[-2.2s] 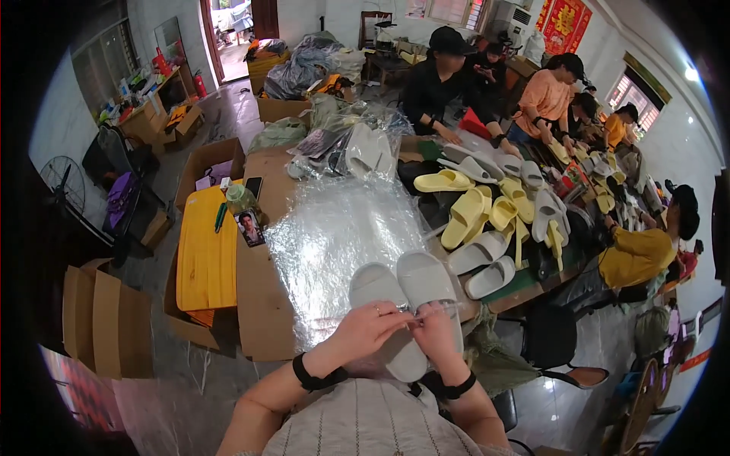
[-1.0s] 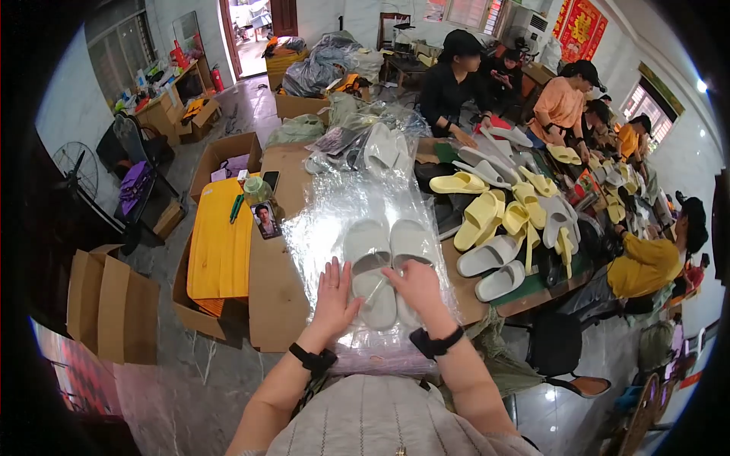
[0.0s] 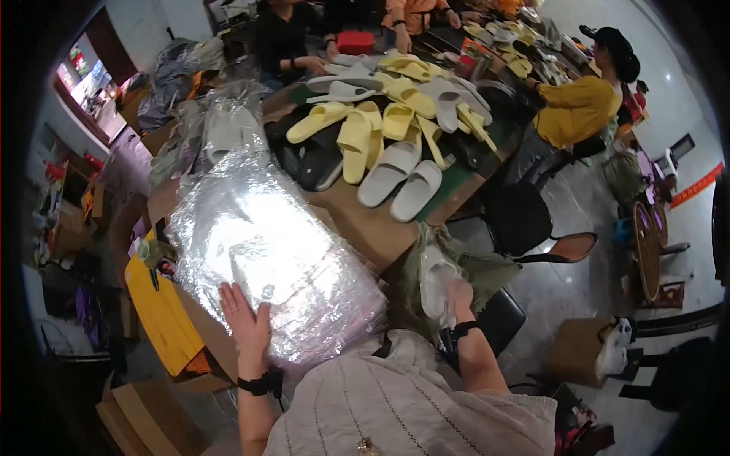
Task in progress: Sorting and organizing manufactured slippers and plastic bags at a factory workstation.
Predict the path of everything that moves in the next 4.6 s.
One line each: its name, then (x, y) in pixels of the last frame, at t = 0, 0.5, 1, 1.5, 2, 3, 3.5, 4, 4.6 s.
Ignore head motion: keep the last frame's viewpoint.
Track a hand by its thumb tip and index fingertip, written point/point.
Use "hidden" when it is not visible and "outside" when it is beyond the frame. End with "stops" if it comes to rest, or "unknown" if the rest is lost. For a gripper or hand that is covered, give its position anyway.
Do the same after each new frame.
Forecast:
pair of light gray slippers: (401, 182) (401, 182) (393, 186) (397, 193) (398, 215) (326, 266) (378, 253) (326, 309) (328, 253)
clear plastic bag: (279, 256) (279, 256) (279, 256) (279, 256) (279, 256) (279, 256) (279, 256) (261, 268) (257, 273)
left hand: (269, 302)/(239, 279) (256, 314)/(227, 293) (262, 315)/(230, 296) (264, 319)/(230, 301) (270, 311)/(235, 294) (271, 317)/(235, 290) (279, 315)/(262, 294) (276, 308)/(273, 300) (283, 324)/(284, 317)
right hand: (458, 281)/(459, 285) (427, 252)/(432, 250) (388, 191)/(408, 188) (402, 197)/(406, 202) (410, 214)/(413, 222) (330, 259)/(350, 262) (397, 251)/(402, 246) (361, 304)/(353, 289) (333, 247)/(355, 249)

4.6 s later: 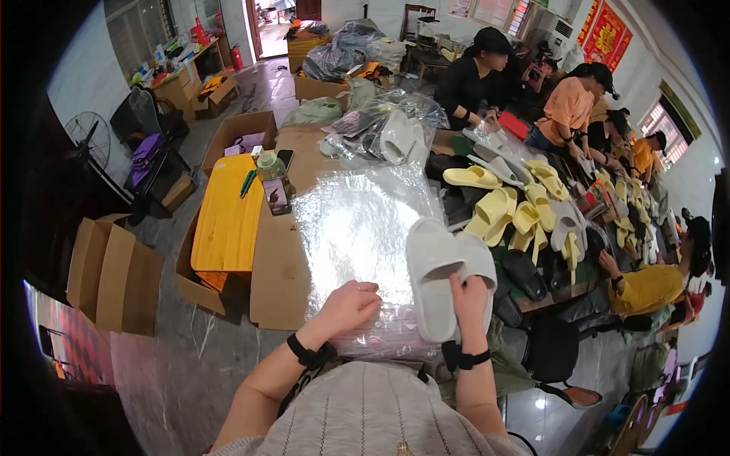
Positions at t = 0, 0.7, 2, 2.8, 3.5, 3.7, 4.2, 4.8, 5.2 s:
pair of light gray slippers: (451, 277) (424, 325) (405, 302) (384, 254) (401, 249) (409, 260) (401, 259) (397, 246) (412, 259)
clear plastic bag: (367, 253) (373, 237) (385, 244) (396, 257) (380, 251) (387, 266) (386, 264) (385, 254) (404, 261)
left hand: (374, 304)/(376, 300) (383, 270)/(383, 271) (394, 299)/(409, 293) (411, 335)/(431, 329) (384, 312)/(397, 278) (370, 281)/(366, 248) (368, 283)/(354, 255) (378, 295)/(356, 255) (369, 295)/(354, 258)
right hand: (450, 276)/(461, 289) (434, 337)/(444, 333) (394, 313)/(404, 308) (376, 273)/(377, 267) (392, 289)/(406, 267) (413, 376)/(401, 357) (410, 269)/(426, 269) (400, 245)/(415, 250) (422, 262)/(429, 268)

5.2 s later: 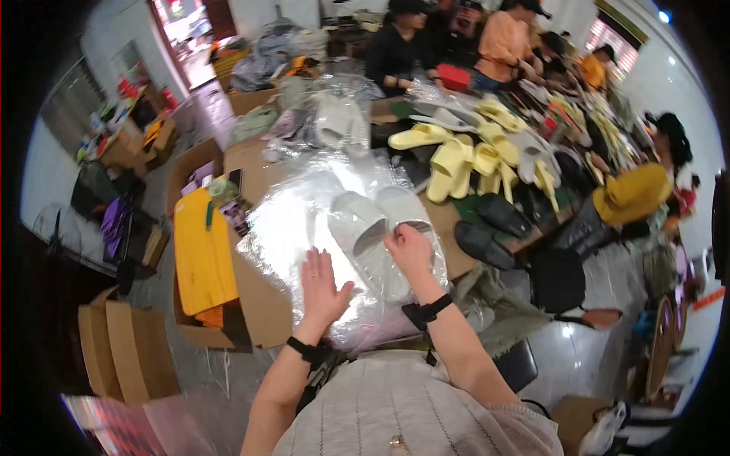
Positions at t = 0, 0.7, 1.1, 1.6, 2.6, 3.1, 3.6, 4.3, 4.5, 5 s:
pair of light gray slippers: (380, 236) (485, 320) (476, 313) hidden hidden hidden hidden hidden hidden hidden
pair of black slippers: (494, 230) (494, 230) (494, 230) (485, 231) (423, 262) (401, 260) (445, 262) (408, 299) (406, 298) (380, 250)
clear plastic bag: (374, 239) (485, 314) (477, 307) hidden hidden hidden hidden hidden hidden hidden
clear plastic bag: hidden (343, 249) (343, 249) (343, 249) (343, 249) (343, 249) (347, 251) (342, 232) (335, 222) (340, 240)
left hand: (351, 284)/(324, 252) (338, 286)/(320, 254) (339, 288)/(320, 254) (346, 289)/(323, 257) (361, 280)/(348, 245) (351, 306)/(344, 284) (340, 277)/(343, 262) (349, 252)/(349, 248) (362, 266)/(361, 257) (385, 295)/(390, 284)
right hand: (391, 235)/(400, 240) (495, 324)/(494, 330) (496, 289)/(501, 286) (490, 244)/(500, 233) (451, 267)/(455, 253) (414, 267)/(427, 265) (459, 264)/(463, 257) (420, 307)/(426, 296) (413, 297)/(428, 293) (391, 259)/(405, 259)

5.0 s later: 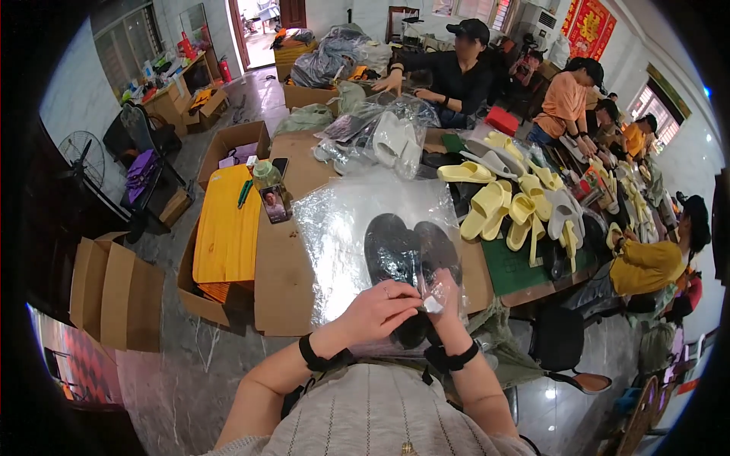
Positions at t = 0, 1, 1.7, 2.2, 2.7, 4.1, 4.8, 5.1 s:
pair of black slippers: (411, 269) (400, 259) (438, 284) (482, 369) (477, 358) hidden hidden hidden
pair of yellow slippers: (486, 211) (486, 211) (486, 211) (486, 211) (486, 211) (515, 246) (421, 251) (415, 257)
clear plastic bag: (379, 251) (387, 262) (433, 286) (482, 363) (478, 354) hidden hidden hidden
left hand: (413, 311)/(420, 302) (359, 270)/(351, 246) (357, 275)/(349, 255) (356, 308)/(357, 288) (351, 296)/(350, 274) (373, 293)/(365, 268) stops
right hand: (418, 280)/(431, 283) (407, 264)/(424, 265) (447, 288)/(455, 298) (493, 360)/(491, 371) (495, 347)/(494, 351) (539, 251)/(526, 243) (478, 241)/(461, 236) (451, 255)/(445, 258)

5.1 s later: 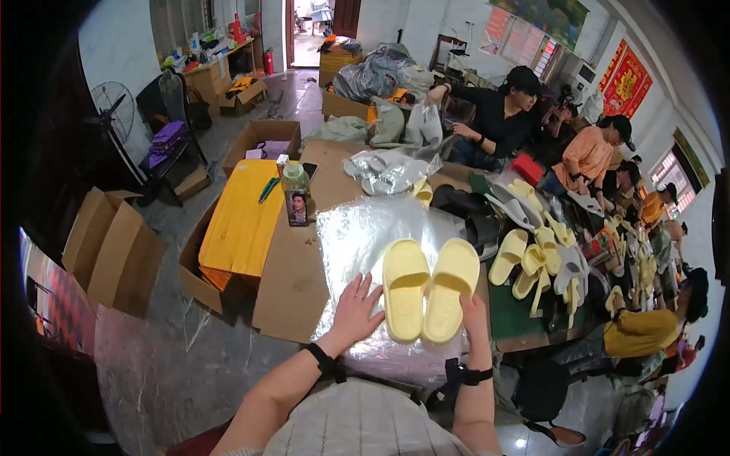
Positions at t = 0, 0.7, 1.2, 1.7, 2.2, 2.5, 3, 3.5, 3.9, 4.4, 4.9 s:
pair of yellow slippers: (429, 290) (423, 287) (423, 283) (418, 279) (417, 279) (419, 277) (422, 283) (420, 280) (424, 277) (431, 291) (458, 327)
small brown snack piece: hidden hidden hidden hidden hidden (305, 238) (291, 305) hidden hidden hidden hidden
left hand: (384, 313)/(379, 288) (386, 313)/(381, 287) (326, 269)/(328, 263) (315, 250)/(312, 246) (316, 246)/(314, 246) (317, 244)/(314, 243) (293, 309)/(288, 296) outside (415, 345)/(416, 323) (389, 329)/(385, 299) (392, 316)/(384, 306)
right hand: (462, 295)/(456, 296) (408, 296)/(432, 293) (415, 290)/(432, 294) (421, 298)/(435, 300) (422, 304)/(438, 300) (423, 299)/(438, 300) (420, 294)/(437, 301) (415, 287)/(433, 288) (415, 285)/(434, 290) (434, 293)/(443, 304) (465, 336)/(468, 333)

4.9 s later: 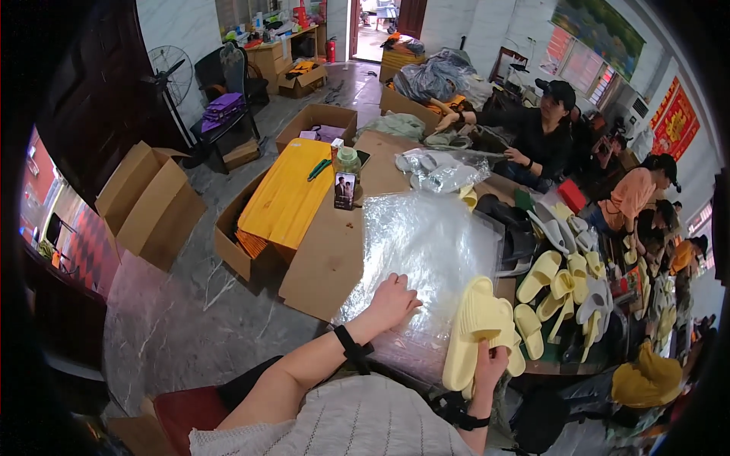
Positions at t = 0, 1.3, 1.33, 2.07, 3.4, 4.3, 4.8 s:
pair of yellow slippers: (479, 331) (451, 350) (450, 349) (448, 294) (443, 288) (445, 285) (449, 288)
clear plastic bag: (422, 279) (425, 270) (425, 270) (422, 280) (427, 285) (431, 287) (433, 291)
left hand: (418, 308)/(412, 297) (431, 296)/(435, 293) (432, 297)/(436, 294) (441, 360)/(451, 358) (410, 298)/(408, 269) (409, 297)/(403, 267) (410, 296)/(400, 266)
right hand: (483, 342)/(486, 340) (451, 362)/(458, 370) (451, 361)/(459, 370) (445, 307)/(454, 319) (440, 298)/(462, 301) (444, 289)/(451, 296) (443, 292)/(456, 301)

